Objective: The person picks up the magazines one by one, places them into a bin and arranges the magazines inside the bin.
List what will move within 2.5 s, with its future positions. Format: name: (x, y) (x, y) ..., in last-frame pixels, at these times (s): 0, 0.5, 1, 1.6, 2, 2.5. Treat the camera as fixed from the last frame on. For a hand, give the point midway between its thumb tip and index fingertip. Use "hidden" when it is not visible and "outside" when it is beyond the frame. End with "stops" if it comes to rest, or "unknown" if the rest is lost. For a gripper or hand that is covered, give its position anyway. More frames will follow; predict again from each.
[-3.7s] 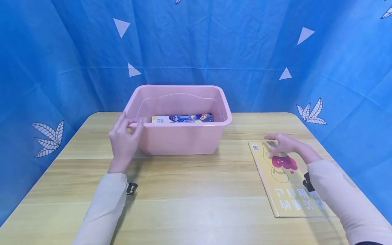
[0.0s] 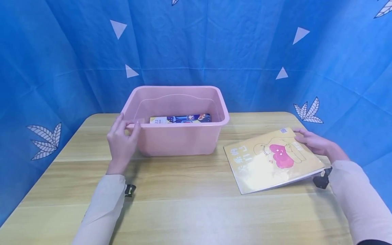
yellow magazine with pink cartoon: (274, 159) (279, 151) (282, 132) (277, 105) (265, 97) (237, 93)
right hand: (291, 134) (296, 129) (309, 118) (309, 103) (296, 94) (273, 87)

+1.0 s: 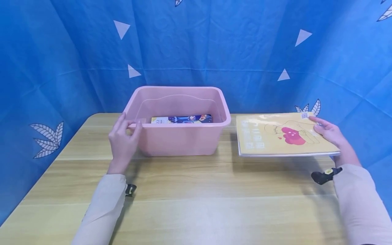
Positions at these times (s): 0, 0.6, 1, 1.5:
yellow magazine with pink cartoon: (284, 134) (279, 107) (267, 99) (239, 94)
right hand: (311, 121) (311, 106) (298, 96) (275, 89)

